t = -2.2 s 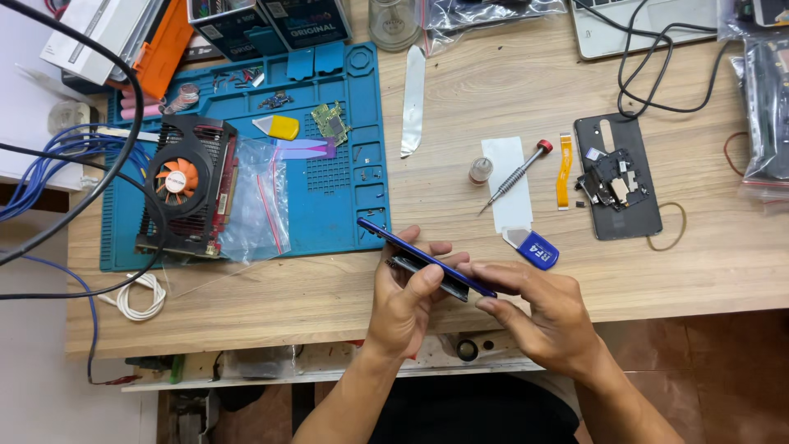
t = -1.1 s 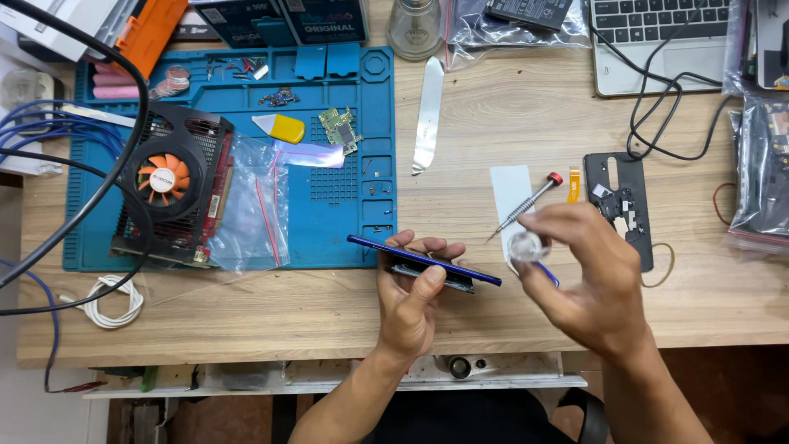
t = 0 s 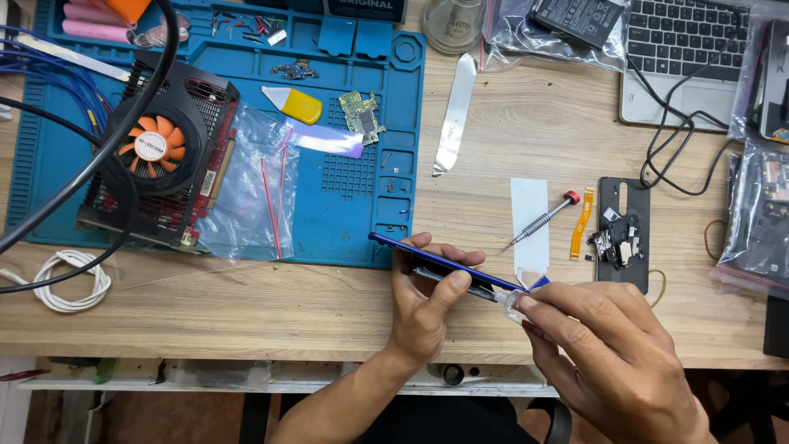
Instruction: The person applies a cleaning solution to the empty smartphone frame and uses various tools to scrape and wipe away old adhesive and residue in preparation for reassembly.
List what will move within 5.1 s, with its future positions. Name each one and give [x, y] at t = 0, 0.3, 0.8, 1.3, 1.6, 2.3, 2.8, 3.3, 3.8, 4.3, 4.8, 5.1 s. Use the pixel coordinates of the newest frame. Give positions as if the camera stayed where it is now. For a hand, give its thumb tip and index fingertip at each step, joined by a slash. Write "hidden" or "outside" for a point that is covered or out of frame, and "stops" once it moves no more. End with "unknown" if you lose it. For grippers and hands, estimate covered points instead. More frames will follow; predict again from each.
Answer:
small clear needle-tip bottle: [520, 307] [514, 306] [521, 306] [478, 301] [479, 300] [526, 307] [528, 308] [596, 211] [518, 169] stops
left hand: [462, 276]/[429, 239] [461, 278]/[429, 241] [463, 278]/[429, 242] [471, 288]/[429, 245] [474, 288]/[431, 245] [465, 278]/[431, 239] [464, 277]/[431, 238] [462, 276]/[431, 240] [467, 270]/[427, 238] [483, 272]/[429, 237] stops
right hand: [526, 318]/[522, 304] [524, 318]/[519, 304] [529, 322]/[523, 305] [487, 311]/[479, 294] [487, 309]/[478, 291] [535, 318]/[532, 302] [536, 319]/[534, 304] [581, 229]/[605, 198] [513, 192]/[551, 146] [475, 289]/[487, 286] [478, 284]/[482, 287] [473, 288]/[479, 291]

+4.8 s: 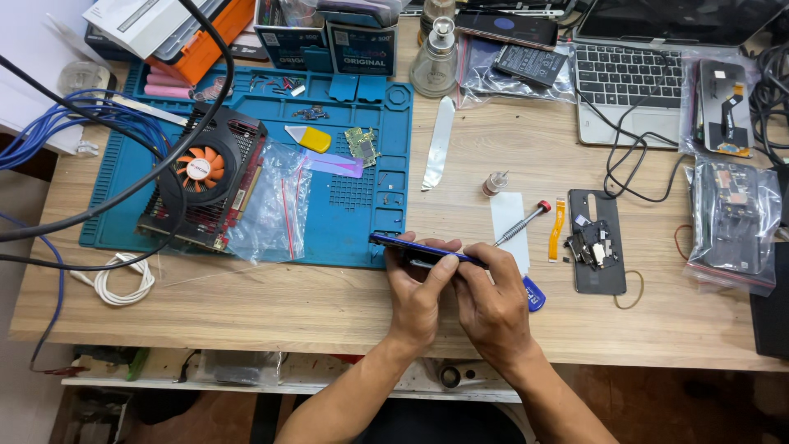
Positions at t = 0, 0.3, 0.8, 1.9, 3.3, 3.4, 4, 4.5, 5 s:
blue smartphone frame with battery: [428, 254] [429, 254] [430, 256] [431, 260] [443, 244] [444, 240] [477, 196] [472, 185] [469, 189]
small clear needle-tip bottle: [494, 184] [494, 184] [494, 184] [494, 184] [494, 184] [494, 184] [565, 226] [530, 222] [521, 219]
left hand: [455, 257]/[412, 234] [456, 258]/[414, 234] [458, 260]/[417, 235] [456, 268]/[421, 242] [451, 247]/[433, 228] [455, 242]/[433, 224] [490, 198]/[477, 175] [486, 186]/[473, 176] [485, 193]/[471, 177]
right hand: [454, 265]/[457, 266] [450, 267]/[456, 271] [447, 273]/[457, 278] [460, 281]/[457, 296] [494, 213]/[528, 164] [490, 203]/[517, 165] [562, 229]/[575, 204] [537, 224]/[538, 203] [526, 222]/[524, 199]

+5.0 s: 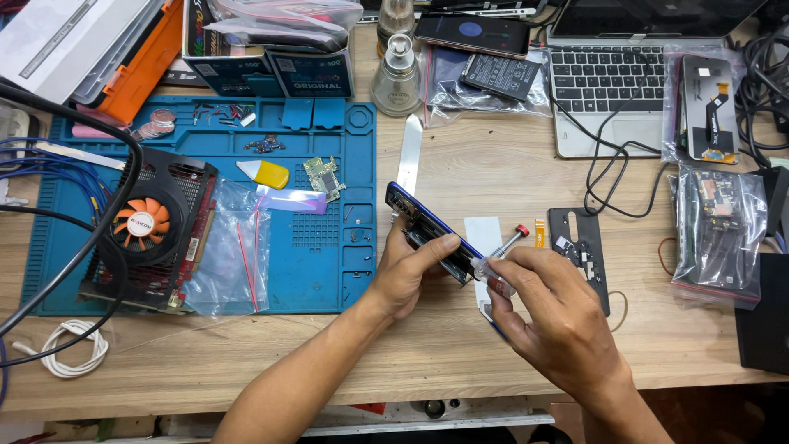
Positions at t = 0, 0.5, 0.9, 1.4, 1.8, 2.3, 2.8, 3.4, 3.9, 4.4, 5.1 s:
small clear needle-tip bottle: [492, 274] [488, 274] [487, 275] [489, 272] [485, 272] [480, 266] [469, 263] [487, 276] [539, 232] [495, 190] [492, 193]
left hand: [454, 239]/[440, 216] [455, 238]/[440, 220] [455, 238]/[443, 221] [458, 239]/[442, 226] [456, 240]/[438, 215] [457, 239]/[443, 218] [453, 235]/[441, 221] [450, 236]/[436, 215] [449, 228]/[425, 213] stops
right hand: [497, 280]/[493, 260] [490, 284]/[489, 259] [489, 287]/[485, 260] [490, 281]/[486, 256] [486, 279]/[482, 258] [484, 271]/[478, 252] [469, 271]/[465, 252] [488, 285]/[487, 264] [533, 249]/[560, 203] [488, 205]/[502, 175] [464, 264]/[453, 255]

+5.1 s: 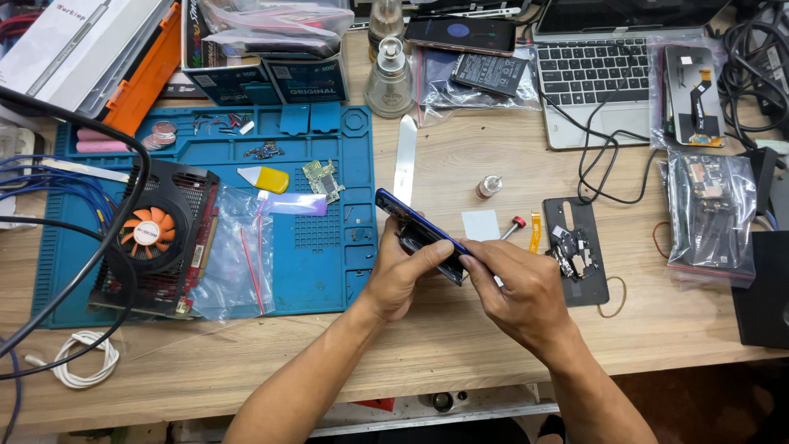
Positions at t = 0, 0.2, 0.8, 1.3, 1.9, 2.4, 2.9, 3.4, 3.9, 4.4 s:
blue smartphone frame with battery: [427, 234] [428, 234] [429, 235] [423, 236] [436, 240] [431, 262] [428, 265] [422, 259] [411, 250] [414, 257]
left hand: [449, 241]/[423, 216] [450, 246]/[425, 216] [452, 248]/[425, 216] [445, 241]/[419, 219] [366, 220]/[428, 197] [381, 228]/[467, 228] [388, 225]/[469, 231] [372, 216]/[449, 225] [362, 208]/[428, 207] [369, 213]/[437, 216]
right hand: [463, 255]/[452, 247] [468, 253]/[455, 247] [468, 253]/[456, 249] [451, 278]/[455, 254] [475, 273]/[467, 271] [438, 270]/[457, 233] [440, 267]/[451, 238] [438, 279]/[447, 219] [441, 274]/[455, 248] [441, 294]/[434, 279]

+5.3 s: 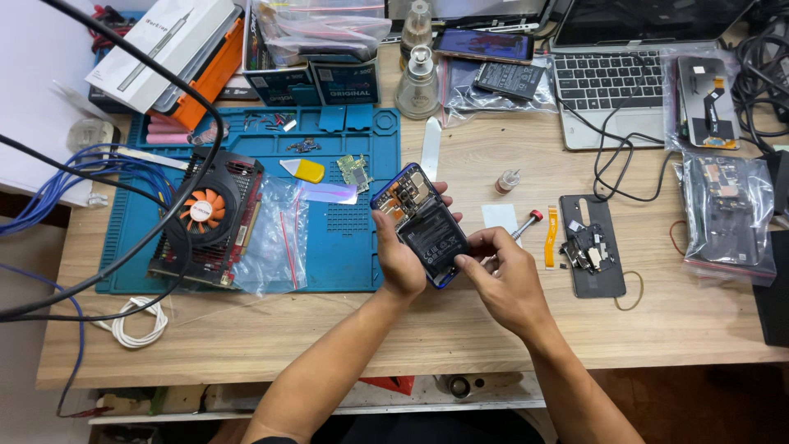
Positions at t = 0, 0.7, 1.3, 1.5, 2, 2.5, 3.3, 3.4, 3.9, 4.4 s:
blue smartphone frame with battery: [422, 226] [455, 279] [468, 243] [470, 249] [471, 261] [473, 269] [479, 279] [481, 280] [481, 282] [477, 266]
left hand: [376, 216]/[430, 189] [474, 296]/[489, 225] [490, 282]/[471, 205] [486, 272]/[473, 213] [505, 290]/[476, 232] [507, 295]/[478, 239] [521, 306]/[484, 245] [522, 305]/[484, 246] [521, 307]/[483, 247] [511, 310]/[479, 228]
right hand: [458, 255]/[466, 241] [494, 254]/[484, 262] [480, 259]/[478, 239] [493, 262]/[483, 246] [489, 264]/[478, 250] [485, 267]/[480, 257] [495, 270]/[490, 265] [495, 269]/[490, 266] [498, 268]/[491, 262] [503, 300]/[487, 273]

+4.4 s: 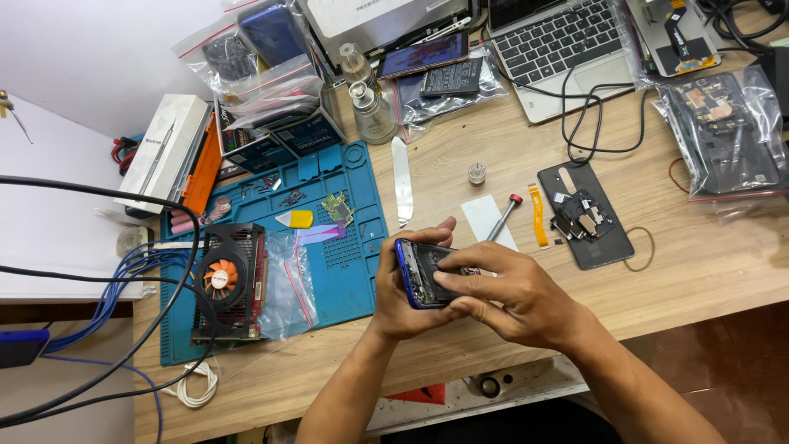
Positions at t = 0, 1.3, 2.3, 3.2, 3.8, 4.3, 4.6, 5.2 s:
blue smartphone frame with battery: [427, 274] [452, 287] [395, 259] [412, 270] [419, 276] [426, 268] [419, 266] [426, 273]
blue RF4 pry tool: hidden hidden [515, 294] [456, 275] [460, 264] [466, 253] [465, 250] [459, 261]
left hand: [471, 307]/[425, 237] [467, 340]/[456, 236] [366, 238]/[399, 212] [388, 248]/[414, 228] [394, 252]/[433, 237] [403, 245]/[440, 226] [392, 244]/[420, 223] [403, 253]/[434, 235]
right hand: [454, 301]/[434, 279] [452, 303]/[451, 254] [510, 301]/[516, 294] [442, 266]/[439, 250] [452, 268]/[446, 252] [449, 255]/[449, 237] [451, 246]/[447, 237] [456, 250]/[453, 241]

